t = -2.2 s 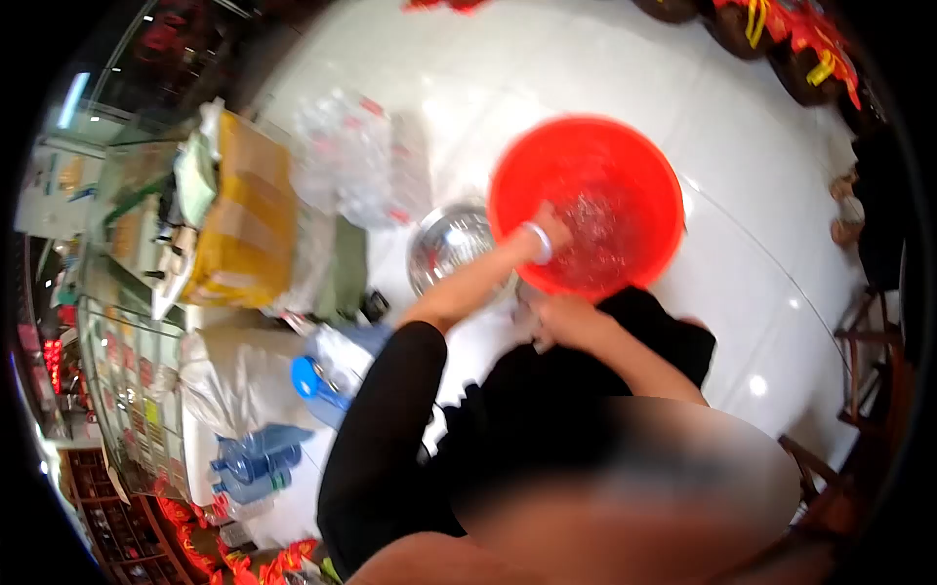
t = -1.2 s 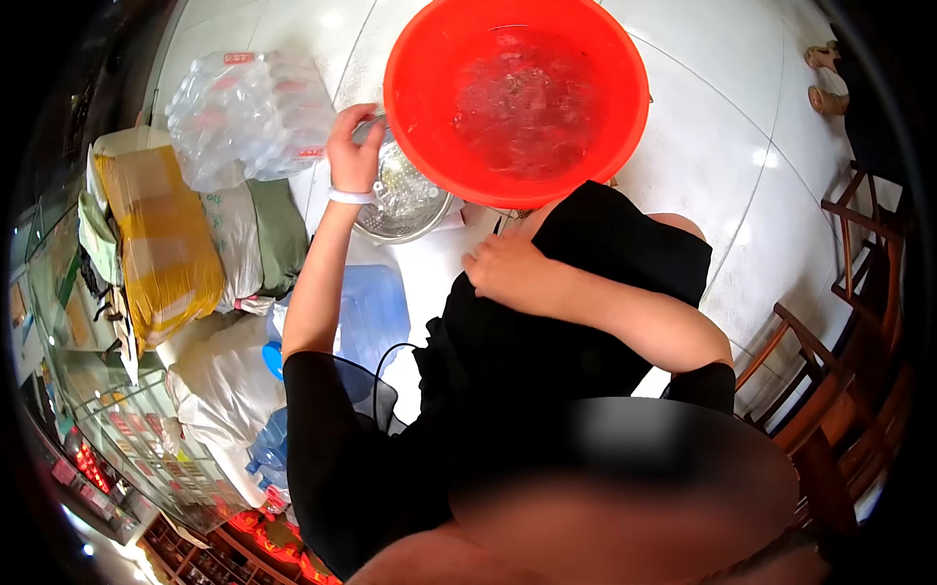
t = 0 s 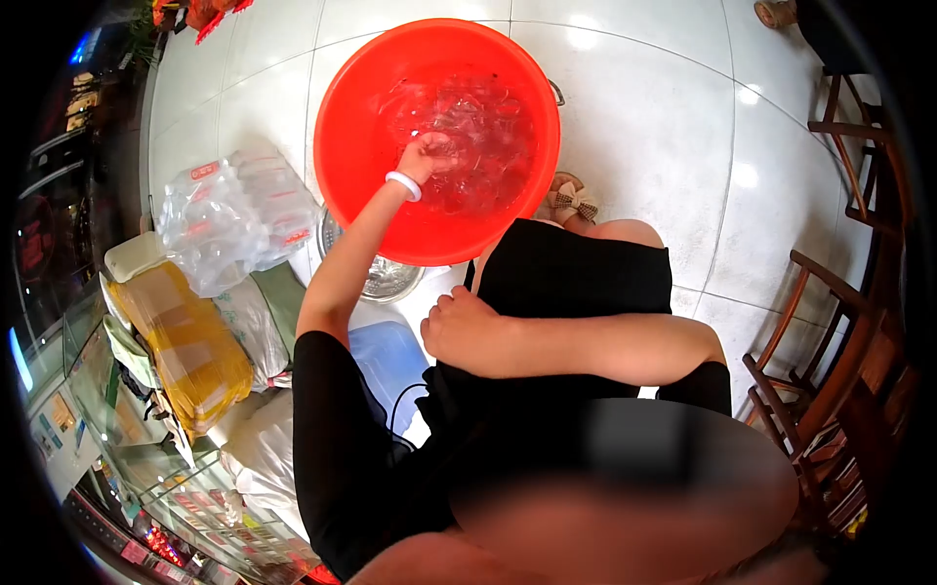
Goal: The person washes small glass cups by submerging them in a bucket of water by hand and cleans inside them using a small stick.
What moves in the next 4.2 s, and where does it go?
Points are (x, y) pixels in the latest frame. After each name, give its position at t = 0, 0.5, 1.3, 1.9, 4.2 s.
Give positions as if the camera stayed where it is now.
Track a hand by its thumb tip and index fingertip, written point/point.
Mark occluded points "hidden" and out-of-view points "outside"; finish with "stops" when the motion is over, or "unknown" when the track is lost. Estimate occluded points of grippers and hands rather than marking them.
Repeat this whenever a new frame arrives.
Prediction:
small clear glass cup: (438, 151) (449, 157) (436, 150) (430, 163) (420, 168)
left hand: (453, 165)/(448, 147) (453, 159)/(455, 139) (441, 162)/(437, 146) (438, 164)/(429, 161) (444, 174)/(420, 168)
right hand: (459, 344)/(451, 331) (447, 319)/(450, 311) (447, 318)/(447, 311) (449, 330)/(451, 327) (433, 327)/(437, 309)

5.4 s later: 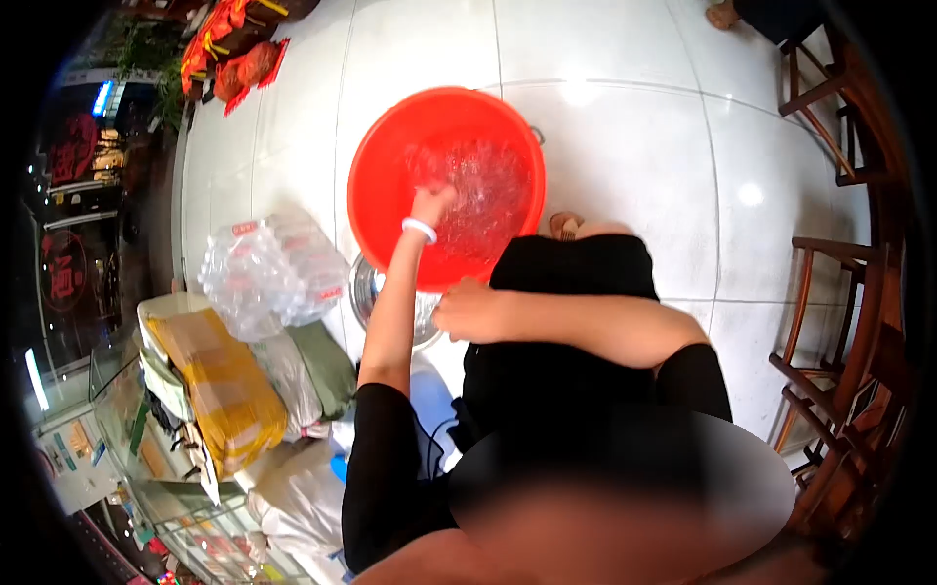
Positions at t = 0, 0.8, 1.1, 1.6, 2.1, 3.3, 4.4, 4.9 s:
small clear glass cup: (438, 192) (403, 192) (439, 188) (410, 196) (410, 205) (450, 205) stops
left hand: (444, 193)/(444, 204) (417, 183)/(443, 189) (446, 197)/(444, 187) (394, 182)/(422, 177) (398, 189)/(430, 189) (456, 216)/(453, 201) (461, 222)/(454, 209) (456, 220)/(451, 209)
right hand: (454, 343)/(454, 325) (462, 341)/(463, 322) (460, 343)/(459, 323) (459, 337)/(456, 316) (458, 334)/(461, 313) (463, 338)/(459, 317) (468, 328)/(466, 326) (469, 327)/(463, 315)

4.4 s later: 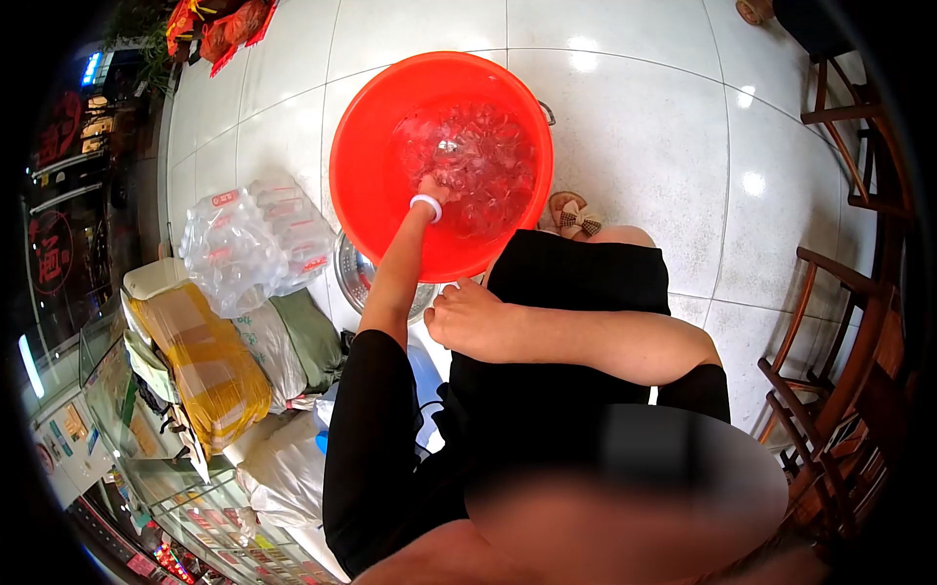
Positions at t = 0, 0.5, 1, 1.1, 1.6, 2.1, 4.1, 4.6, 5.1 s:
small clear glass cup: (441, 183) (439, 185) (440, 184) (440, 184) (429, 171) (390, 147) hidden (415, 176) (347, 177)
left hand: (454, 196)/(446, 180) (448, 194)/(444, 181) (451, 194)/(444, 178) (450, 194)/(445, 180) (428, 173)/(438, 153) (405, 155)/(406, 154) (436, 211)/(434, 191) (439, 202)/(433, 170) (338, 163)/(371, 144)

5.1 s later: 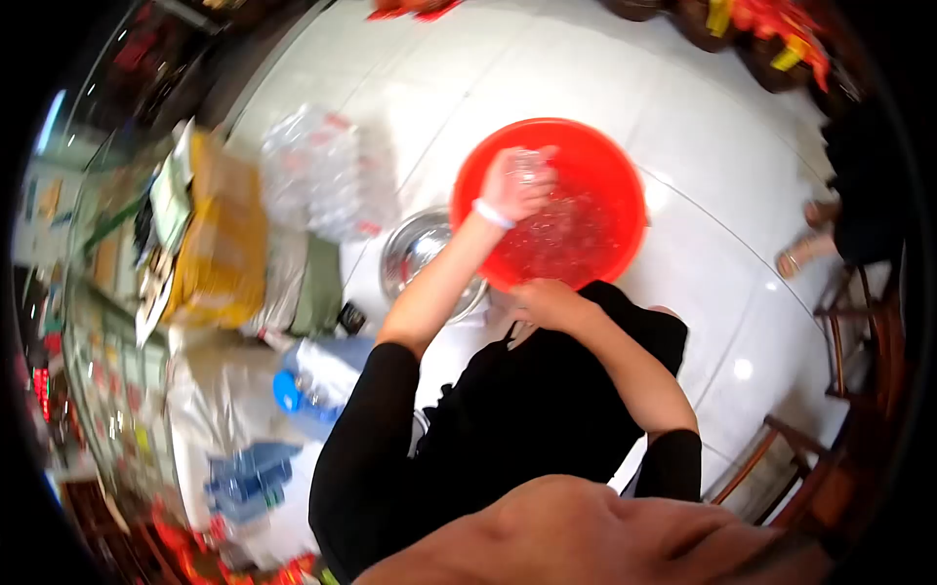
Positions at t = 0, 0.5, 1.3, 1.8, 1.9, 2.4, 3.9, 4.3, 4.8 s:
small clear glass cup: (527, 168) (548, 185) (549, 203) (550, 224) (541, 222) (515, 250) (505, 258) (541, 236) (527, 234)
left hand: (529, 154)/(560, 159) (544, 168)/(574, 186) (541, 181)/(565, 208) (550, 200)/(559, 233) (543, 200)/(550, 234) (517, 229)/(524, 253) (492, 242)/(514, 260) (442, 309)/(439, 299) (338, 388)/(334, 389)
right hand: (518, 318)/(524, 302) (523, 311)/(524, 290) (575, 202)/(578, 186) (583, 197)/(582, 183) (589, 189)/(591, 173) (531, 248)/(527, 238) (504, 269)/(499, 249) (534, 225)/(541, 211) (516, 239)/(529, 221)

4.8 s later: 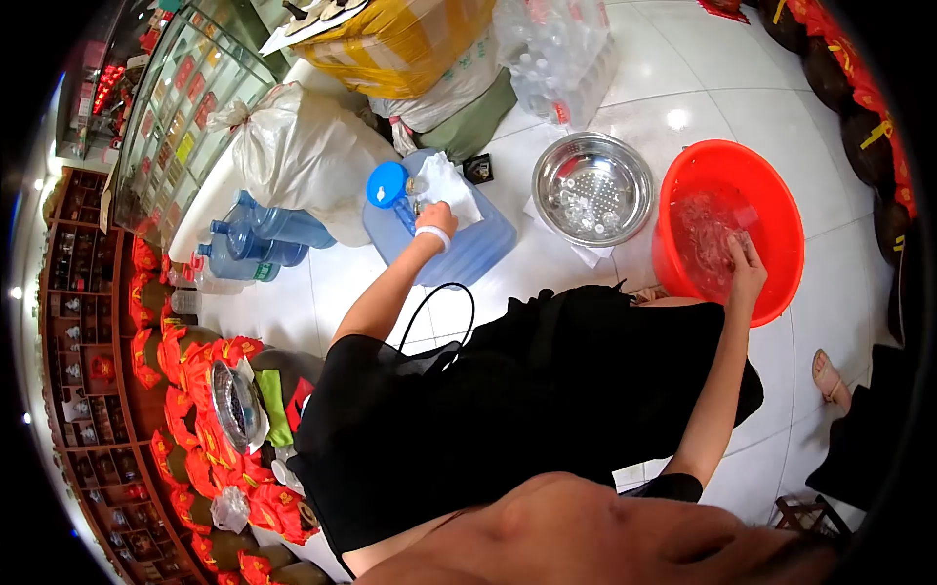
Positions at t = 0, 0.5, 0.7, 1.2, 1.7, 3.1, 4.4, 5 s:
small clear glass cup: (736, 241) (731, 246) (732, 245) (720, 232) (749, 205) (737, 208) (747, 208) (748, 213)
thin wooden stick: hidden hidden hidden (541, 200) (725, 205) (759, 221) stops
left hand: (450, 218)/(442, 215) (450, 220)/(441, 216) (450, 220)/(441, 217) (538, 186)/(541, 191) (735, 197)/(744, 203) (744, 185)/(737, 209) (758, 187)/(749, 212) (755, 197)/(755, 203)
right hand: (733, 237)/(740, 233) (730, 241)/(736, 234) (728, 242)/(736, 236) (723, 239)/(718, 219) (749, 217)/(748, 194) (769, 233)/(770, 228) (772, 235)/(769, 228) (769, 237)/(761, 230)

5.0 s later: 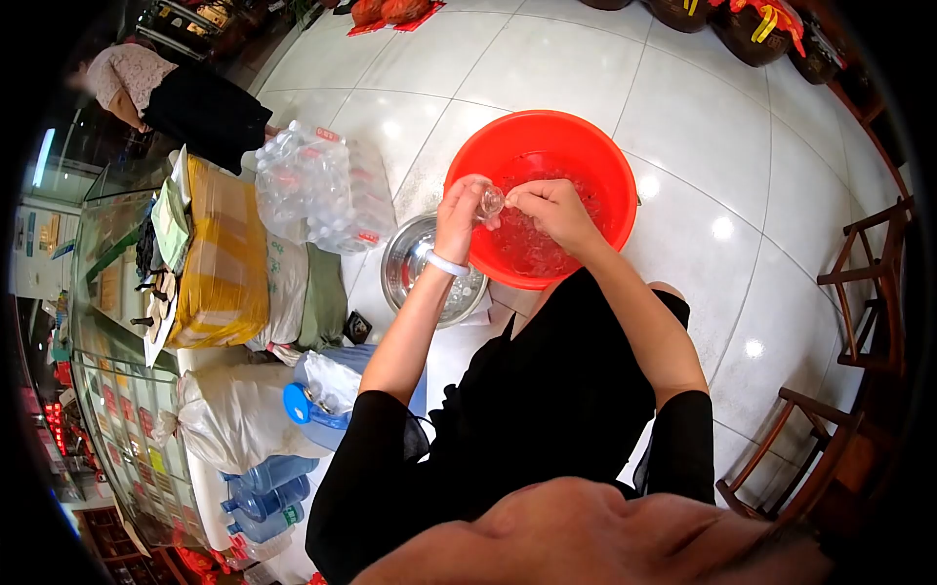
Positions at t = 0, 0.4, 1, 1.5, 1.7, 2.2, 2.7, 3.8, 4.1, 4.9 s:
small clear glass cup: (489, 202) (483, 199) (479, 199) (484, 205) (481, 197) (484, 197) (485, 201) (486, 224) (483, 210) (483, 209)
thin wooden stick: (505, 202) (500, 202) (501, 198) (505, 200) (507, 192) (508, 194) (509, 197) (503, 223) (504, 210) (501, 208)
left hand: (478, 187)/(490, 185) (472, 195)/(474, 177) (484, 216)/(477, 174) (473, 203)/(482, 183) (474, 202)/(478, 181) (490, 219)/(473, 179) (481, 211)/(482, 185) (486, 194)/(497, 218) (470, 181)/(496, 185) (463, 186)/(486, 189)
right hand: (517, 201)/(508, 204) (516, 201)/(510, 201) (518, 196)/(512, 198) (520, 200)/(519, 197) (526, 196)/(525, 194) (521, 197)/(510, 199) (523, 202)/(515, 195) (517, 217)/(511, 217) stops

